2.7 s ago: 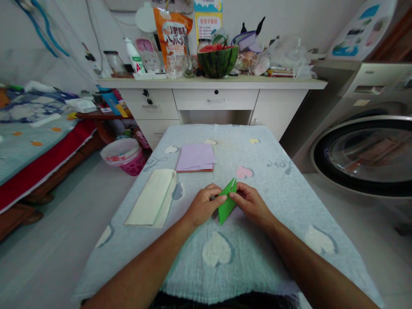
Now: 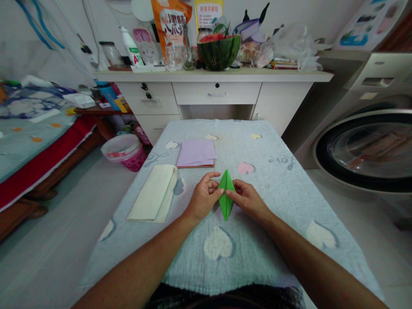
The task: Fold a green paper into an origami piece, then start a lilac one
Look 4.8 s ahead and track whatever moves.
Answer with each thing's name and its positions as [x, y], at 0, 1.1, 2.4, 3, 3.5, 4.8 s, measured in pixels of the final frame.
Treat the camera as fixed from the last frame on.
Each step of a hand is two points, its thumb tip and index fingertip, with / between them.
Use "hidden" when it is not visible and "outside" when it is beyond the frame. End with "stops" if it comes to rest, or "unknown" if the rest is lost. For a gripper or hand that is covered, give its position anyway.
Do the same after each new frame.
green folded origami paper: [227, 195] [225, 194] [230, 187] [224, 188] [225, 194] [222, 187]
left hand: [226, 189]/[220, 176] [224, 191]/[220, 182] [226, 195]/[230, 188] [221, 184]/[221, 185] [220, 190]/[219, 186] [219, 197]/[217, 197]
right hand: [225, 192]/[226, 191] [230, 191]/[235, 197] [229, 194]/[234, 192] [232, 190]/[236, 183] [234, 191]/[230, 192] [229, 194]/[227, 196]

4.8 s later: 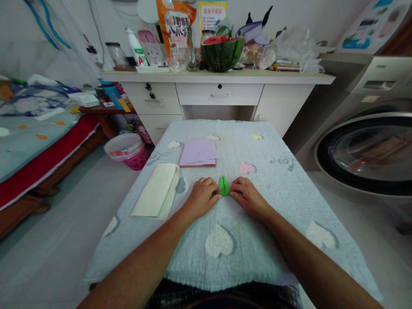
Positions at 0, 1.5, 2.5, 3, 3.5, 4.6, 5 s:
right hand: [231, 193]/[229, 195] [230, 189]/[232, 192] [232, 195]/[222, 195] [230, 190]/[226, 190] [229, 192]/[226, 189] [230, 191]/[225, 173] [231, 188]/[233, 172]

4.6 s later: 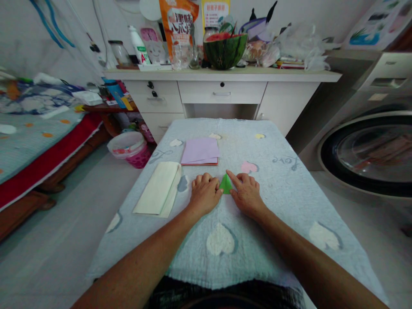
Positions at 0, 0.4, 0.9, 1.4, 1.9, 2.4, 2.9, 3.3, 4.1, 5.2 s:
left hand: [221, 191]/[217, 189] [221, 190]/[217, 189] [225, 192]/[217, 189] [219, 189]/[217, 188] [221, 193]/[220, 189] [222, 189]/[226, 185] [222, 188]/[223, 187] [223, 189]/[221, 191] [225, 189]/[224, 192] [228, 190]/[229, 191]
right hand: [232, 190]/[227, 172] [233, 187]/[235, 171] [230, 190]/[229, 171] [231, 190]/[235, 172] [231, 192]/[230, 182] [236, 188]/[231, 187] [229, 191]/[228, 185] [231, 188]/[228, 188] [232, 188]/[231, 188] [230, 186]/[231, 191]

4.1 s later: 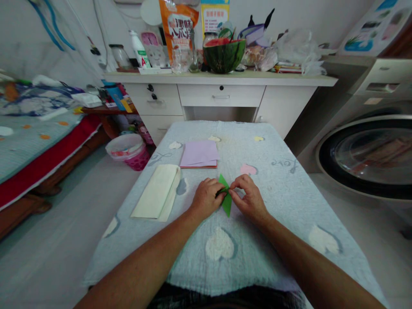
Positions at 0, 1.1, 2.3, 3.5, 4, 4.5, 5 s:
left hand: [225, 193]/[223, 195] [228, 193]/[228, 194] [230, 193]/[230, 193] stops

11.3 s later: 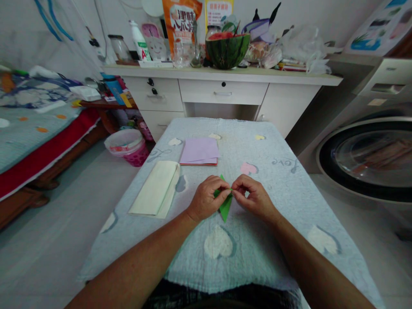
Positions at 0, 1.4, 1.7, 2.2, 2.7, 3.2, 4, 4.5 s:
green folded origami paper: [224, 199] [224, 201] [223, 203] [228, 194] [227, 189] [229, 193] [239, 179] [253, 179]
left hand: [229, 190]/[230, 193] [226, 184]/[226, 182] [225, 184]/[224, 187] [223, 181]/[219, 168] [227, 184]/[227, 184] [228, 190]/[225, 171] [226, 185]/[223, 172] [227, 196]/[233, 191]
right hand: [234, 192]/[233, 192] [229, 192]/[230, 195] [228, 195]/[228, 197] [233, 187]/[235, 190] [237, 183]/[236, 185] [235, 192]/[227, 179] [246, 177]/[245, 178] [260, 179]/[261, 182]

